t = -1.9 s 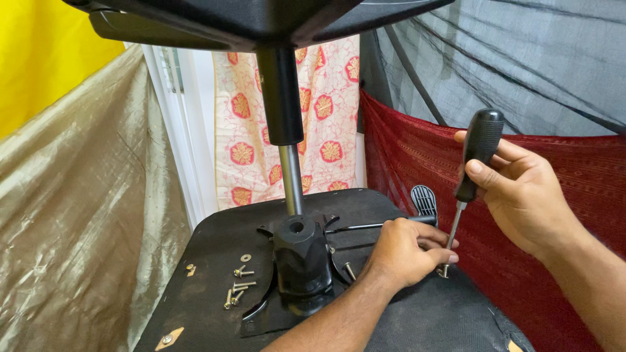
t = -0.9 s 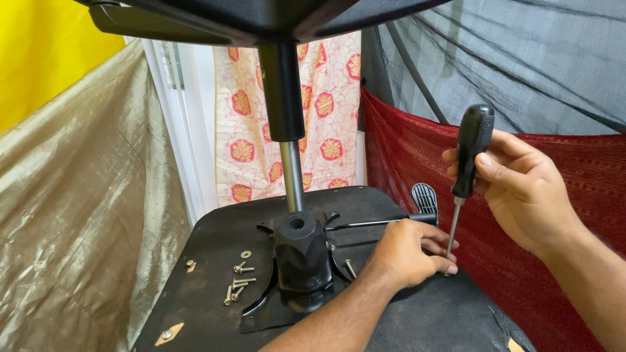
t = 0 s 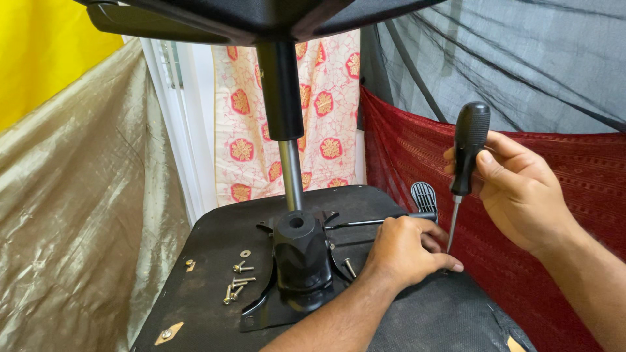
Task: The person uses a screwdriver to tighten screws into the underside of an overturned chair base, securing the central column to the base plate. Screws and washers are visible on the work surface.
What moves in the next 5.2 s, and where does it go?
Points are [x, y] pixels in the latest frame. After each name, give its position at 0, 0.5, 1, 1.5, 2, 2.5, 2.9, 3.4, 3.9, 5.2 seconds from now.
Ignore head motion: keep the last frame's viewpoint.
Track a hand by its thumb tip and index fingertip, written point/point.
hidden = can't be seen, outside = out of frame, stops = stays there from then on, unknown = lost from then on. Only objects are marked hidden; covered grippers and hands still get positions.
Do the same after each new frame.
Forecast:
left hand: [455, 269]/[442, 245] [452, 269]/[454, 249] [454, 263]/[452, 250] [456, 264]/[450, 248] [458, 264]/[449, 250] stops
right hand: [482, 153]/[461, 141] [477, 157]/[463, 141] [481, 152]/[460, 141] [468, 161]/[458, 138] [474, 157]/[460, 146] [474, 160]/[461, 139] [474, 160]/[462, 139] [474, 162]/[459, 142] [467, 161]/[454, 140] [467, 169]/[455, 148]

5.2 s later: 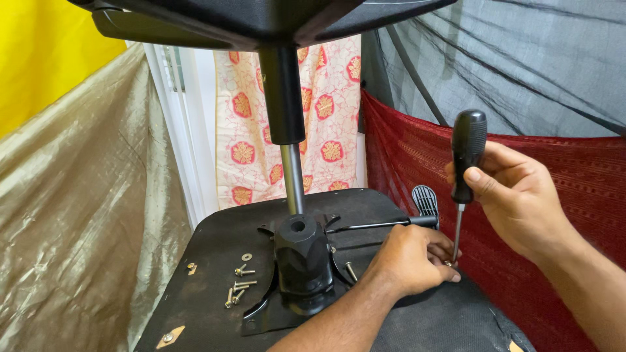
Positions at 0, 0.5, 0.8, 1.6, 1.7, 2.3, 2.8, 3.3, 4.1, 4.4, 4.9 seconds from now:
black-handled screwdriver: [465, 175] [474, 168] [480, 163] [488, 156] [490, 156] [488, 137] [408, 142] [402, 151] [407, 152] stops
metal screw: [449, 264] [451, 261] [433, 276] hidden hidden hidden hidden hidden hidden hidden hidden
chair base with column, mounting plate and lever: [299, 239] [299, 239] [299, 239] [299, 239] [299, 239] [306, 233] [288, 247] [307, 237] [286, 242] stops
left hand: [455, 278]/[454, 256] [457, 272]/[450, 249] [445, 267]/[438, 259] [380, 266]/[386, 248] [401, 258]/[406, 243] [408, 240]/[401, 234] [428, 246]/[406, 245] [428, 228]/[407, 231] [402, 216]/[392, 206] [392, 206]/[390, 200] [392, 213]/[391, 204]
right hand: [468, 173]/[456, 151] [479, 167]/[470, 145] [485, 161]/[478, 140] [489, 155]/[488, 131] [492, 153]/[492, 128] [488, 131]/[492, 105] [398, 131]/[406, 117] [393, 144]/[401, 127] [394, 142]/[403, 135] [392, 144]/[401, 130] [394, 146]/[409, 129]

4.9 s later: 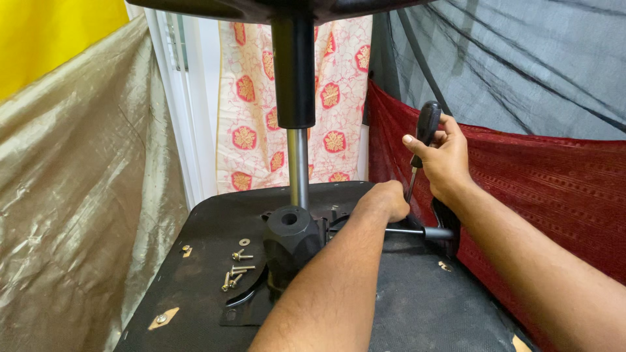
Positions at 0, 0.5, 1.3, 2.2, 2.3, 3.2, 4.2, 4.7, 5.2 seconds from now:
left hand: [401, 208]/[399, 200] [396, 213]/[395, 204] [397, 218]/[398, 213] [399, 223]/[395, 216] [399, 223]/[394, 216] [401, 224]/[396, 215] [401, 208]/[401, 199] [404, 220]/[406, 216] [406, 218]/[405, 210]
right hand: [406, 140]/[423, 123] [404, 140]/[424, 118] [409, 142]/[428, 123] [421, 142]/[433, 120] [420, 141]/[433, 119] [416, 132]/[421, 124] [422, 122]/[425, 116] [423, 125]/[425, 122] [427, 121]/[428, 126]

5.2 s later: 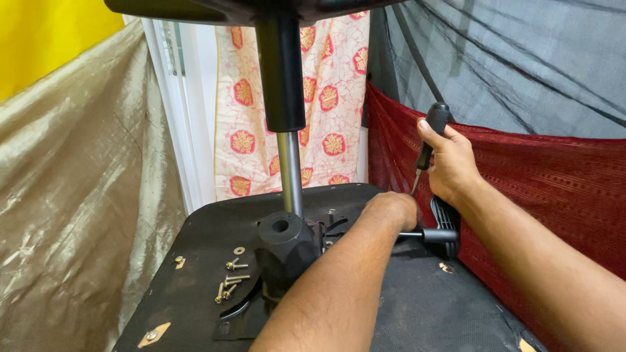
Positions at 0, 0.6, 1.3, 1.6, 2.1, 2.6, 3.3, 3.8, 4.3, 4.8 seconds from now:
black-handled screwdriver: [426, 152] [425, 151] [422, 149] [421, 149] [417, 150] [420, 149] [418, 147] [415, 151] [416, 150] [410, 151]
left hand: [403, 222]/[403, 214] [403, 225]/[402, 214] [399, 222]/[397, 213] [399, 220]/[397, 211] [396, 216]/[398, 207] [399, 217]/[398, 209] [396, 217]/[397, 208] [396, 212]/[397, 205] [397, 212]/[397, 203] [393, 216]/[395, 209]
right hand: [421, 124]/[422, 128] [423, 123]/[426, 129] [436, 121]/[424, 126] [425, 124]/[419, 132] [433, 124]/[414, 132] [421, 124]/[419, 129] [422, 125]/[418, 127] [420, 128]/[412, 126] [424, 125]/[411, 124] [413, 135]/[403, 128]

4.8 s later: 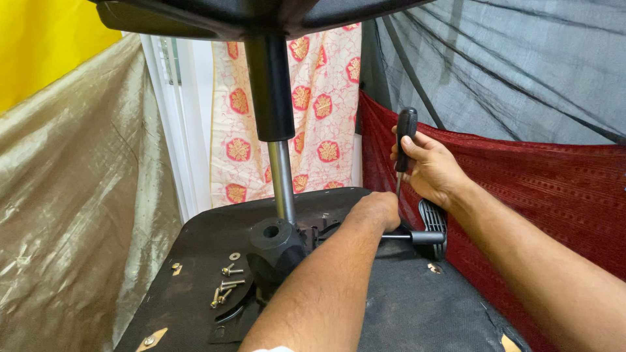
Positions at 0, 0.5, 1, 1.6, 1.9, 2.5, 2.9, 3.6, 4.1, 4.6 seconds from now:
right hand: [405, 139]/[396, 133] [397, 148]/[395, 139] [397, 151]/[401, 139] [402, 146]/[398, 138] [400, 147]/[399, 142] [401, 149]/[399, 139] [401, 155]/[398, 139] [401, 154]/[398, 143] [403, 151]/[401, 143] [410, 151]/[403, 142]

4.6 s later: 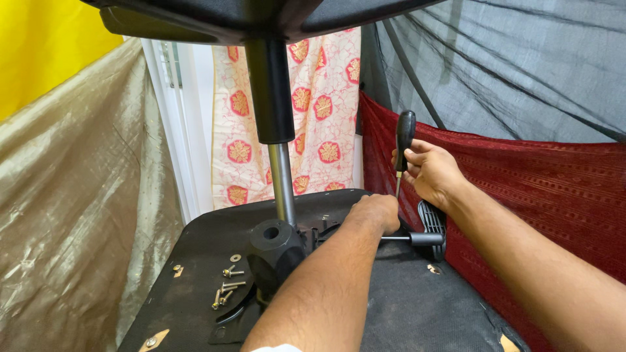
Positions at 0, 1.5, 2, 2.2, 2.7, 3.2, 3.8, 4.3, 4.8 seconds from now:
black-handled screwdriver: [402, 155] [403, 156] [415, 158] [415, 157] [412, 157] [409, 158] [409, 157] [410, 152] [413, 153]
left hand: [388, 222]/[388, 213] [389, 211]/[393, 200] [390, 208]/[395, 198] [390, 208]/[392, 197] [395, 208]/[395, 199] [391, 208]/[394, 197] [398, 209]/[398, 195] [395, 203]/[396, 189] [394, 204]/[396, 191]

